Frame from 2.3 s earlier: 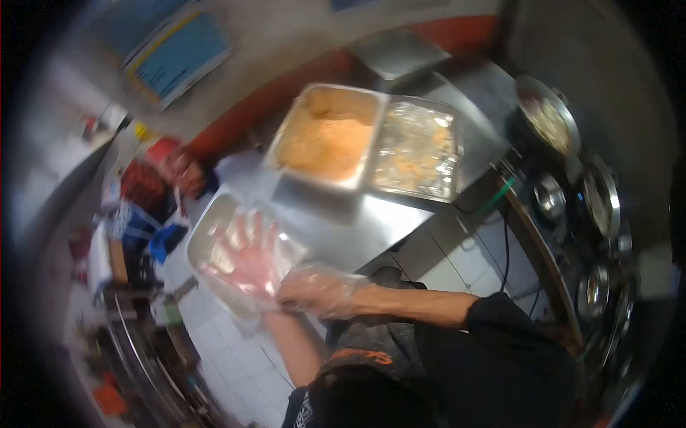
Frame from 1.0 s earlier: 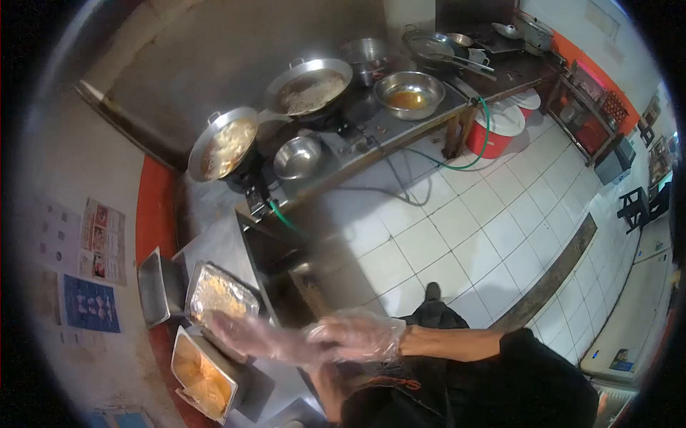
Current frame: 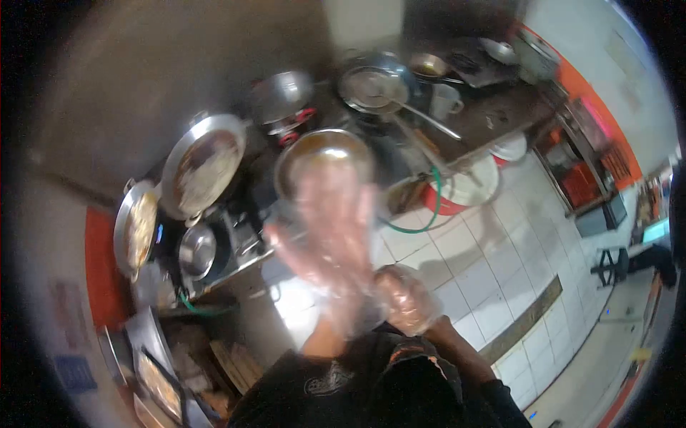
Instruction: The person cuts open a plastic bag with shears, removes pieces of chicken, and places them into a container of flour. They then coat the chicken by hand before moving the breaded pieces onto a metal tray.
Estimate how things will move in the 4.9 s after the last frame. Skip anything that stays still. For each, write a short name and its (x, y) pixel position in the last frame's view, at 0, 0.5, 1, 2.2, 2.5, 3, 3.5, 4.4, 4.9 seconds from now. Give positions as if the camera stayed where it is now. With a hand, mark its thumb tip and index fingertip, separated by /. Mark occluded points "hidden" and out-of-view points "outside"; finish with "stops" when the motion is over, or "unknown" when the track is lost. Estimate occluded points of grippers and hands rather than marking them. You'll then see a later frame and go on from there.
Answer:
black-handled kitchen shears: (496, 117) (496, 117) (497, 110) (494, 199) (466, 222) (399, 269) (259, 360) outside outside
left hand: (262, 225)/(314, 165) (316, 129)/(293, 128) (406, 285)/(403, 292) (471, 305)/(464, 304) (432, 342)/(432, 339) outside unknown
right hand: (373, 288)/(372, 281) (494, 141)/(493, 135) (502, 120)/(498, 112) (488, 199)/(488, 202) (459, 225)/(463, 226) (404, 273)/(407, 268) (266, 360)/(263, 358) outside outside

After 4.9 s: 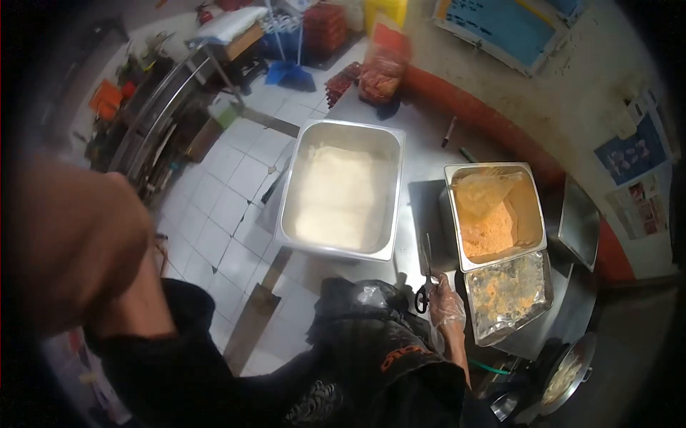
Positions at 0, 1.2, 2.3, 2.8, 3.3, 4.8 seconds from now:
black-handled kitchen shears: (427, 276) (426, 274) (426, 82) (413, 97) (376, 73) (431, 130)
clear and red plastic bag: (383, 70) (381, 72) (392, 91) (387, 105) (387, 105) (388, 92)
red plastic bag top strip: (390, 39) (395, 40) (400, 58) (424, 42) (291, 89) hidden
raw chicken pieces: (378, 82) (378, 82) (376, 84) (368, 86) (360, 87) (371, 83)
right hand: (434, 286)/(435, 273) (418, 287)/(429, 276) (415, 85)/(422, 76) (417, 82)/(421, 69) (377, 78)/(382, 72) (422, 128)/(437, 125)

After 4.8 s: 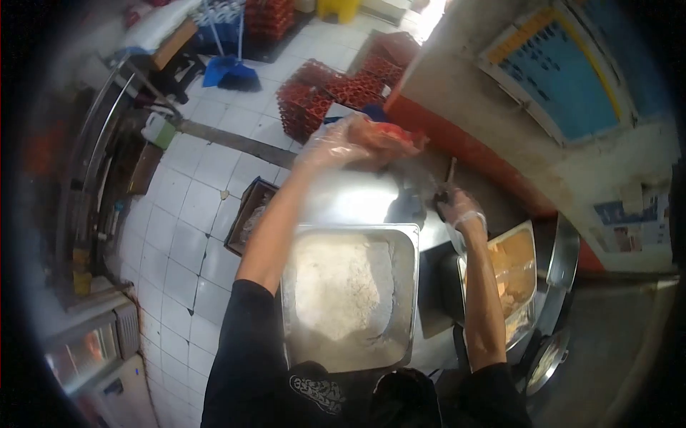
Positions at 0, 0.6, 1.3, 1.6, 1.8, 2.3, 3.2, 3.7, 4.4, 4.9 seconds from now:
black-handled kitchen shears: (437, 193) (416, 205) stops
clear and red plastic bag: (384, 142) (387, 143) (395, 147) (399, 152) (397, 154) (405, 155) stops
raw chicken pieces: (370, 144) (378, 148) (380, 153) (381, 159) (378, 160) (383, 161) stops
left hand: (371, 155)/(370, 126) (376, 154)/(369, 128) (384, 164)/(379, 143) (395, 171)/(388, 150) (387, 170)/(378, 156) (393, 173)/(385, 159) stops
right hand: (432, 201)/(445, 187) (371, 275)/(370, 256) (336, 331)/(329, 313) (348, 310)/(361, 283) (349, 309)/(365, 278) (348, 341)/(356, 326) (327, 330)/(323, 300) (313, 319)/(312, 292) (355, 335)/(357, 303) (364, 325)/(375, 303)

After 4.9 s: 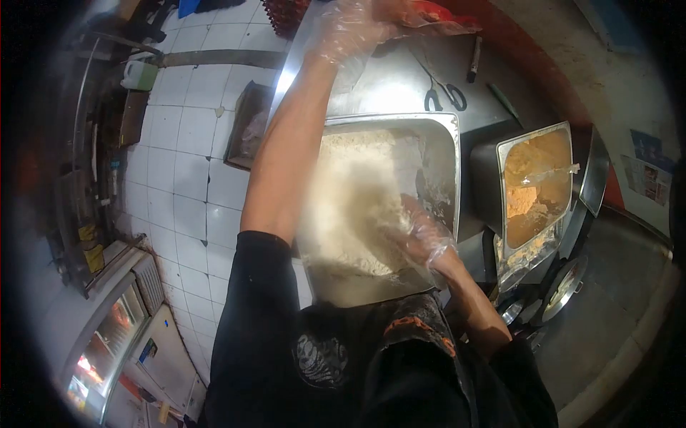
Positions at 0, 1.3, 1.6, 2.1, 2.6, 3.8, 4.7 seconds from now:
right hand: (385, 229)/(397, 200) (366, 171)/(392, 137) (372, 159)/(382, 135) (318, 172)/(332, 148) (321, 245)/(325, 232) (389, 194)/(382, 202) (377, 230)/(366, 205)

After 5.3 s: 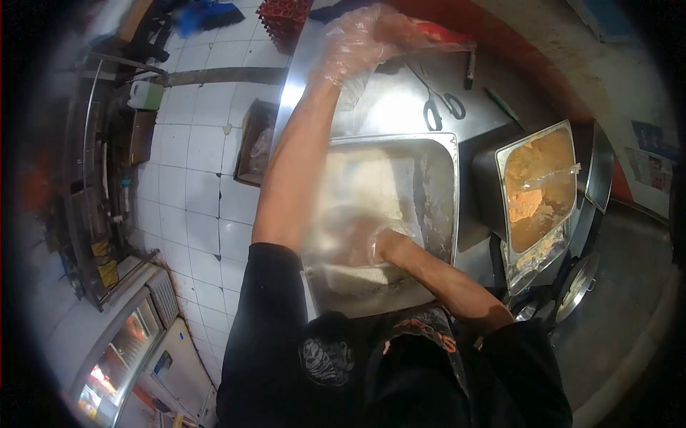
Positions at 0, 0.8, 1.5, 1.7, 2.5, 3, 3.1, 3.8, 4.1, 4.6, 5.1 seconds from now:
right hand: (326, 250)/(336, 224) (383, 232)/(374, 214) (392, 259)/(391, 230) (405, 239)/(413, 216) (368, 268)/(369, 230) (412, 237)/(408, 201) (417, 236)/(414, 198) (374, 254)/(352, 246) (404, 216)/(400, 206) (395, 229)/(382, 204) (421, 190)/(418, 171)

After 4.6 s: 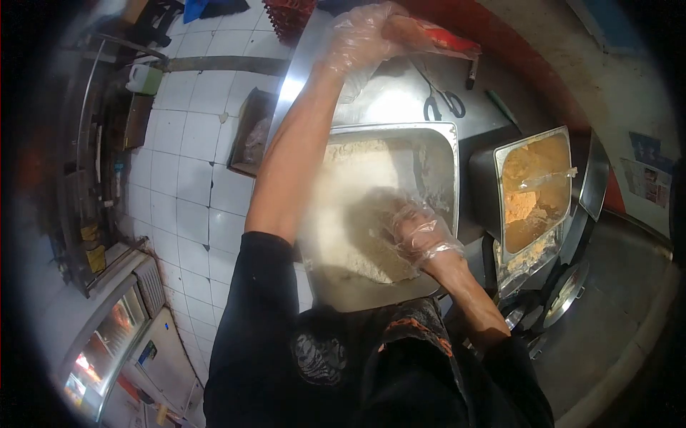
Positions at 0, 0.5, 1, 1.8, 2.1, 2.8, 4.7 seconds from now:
clear and red plastic bag: (428, 37) (427, 38) (413, 23) outside outside (436, 278) (432, 295)
raw chicken pieces: (406, 34) (405, 35) (399, 27) (380, 11) (374, 9) (439, 260) (351, 222)
left hand: (410, 50)/(409, 18) (405, 43)/(403, 12) (396, 37)/(396, 7) (396, 23)/outside (379, 10)/outside (372, 304)/(434, 212) (398, 302)/(401, 290)
right hand: (392, 221)/(379, 195) (421, 180)/(419, 162) (445, 31)/(448, 23) outside outside (509, 203)/(511, 126) (488, 354)/(505, 338)

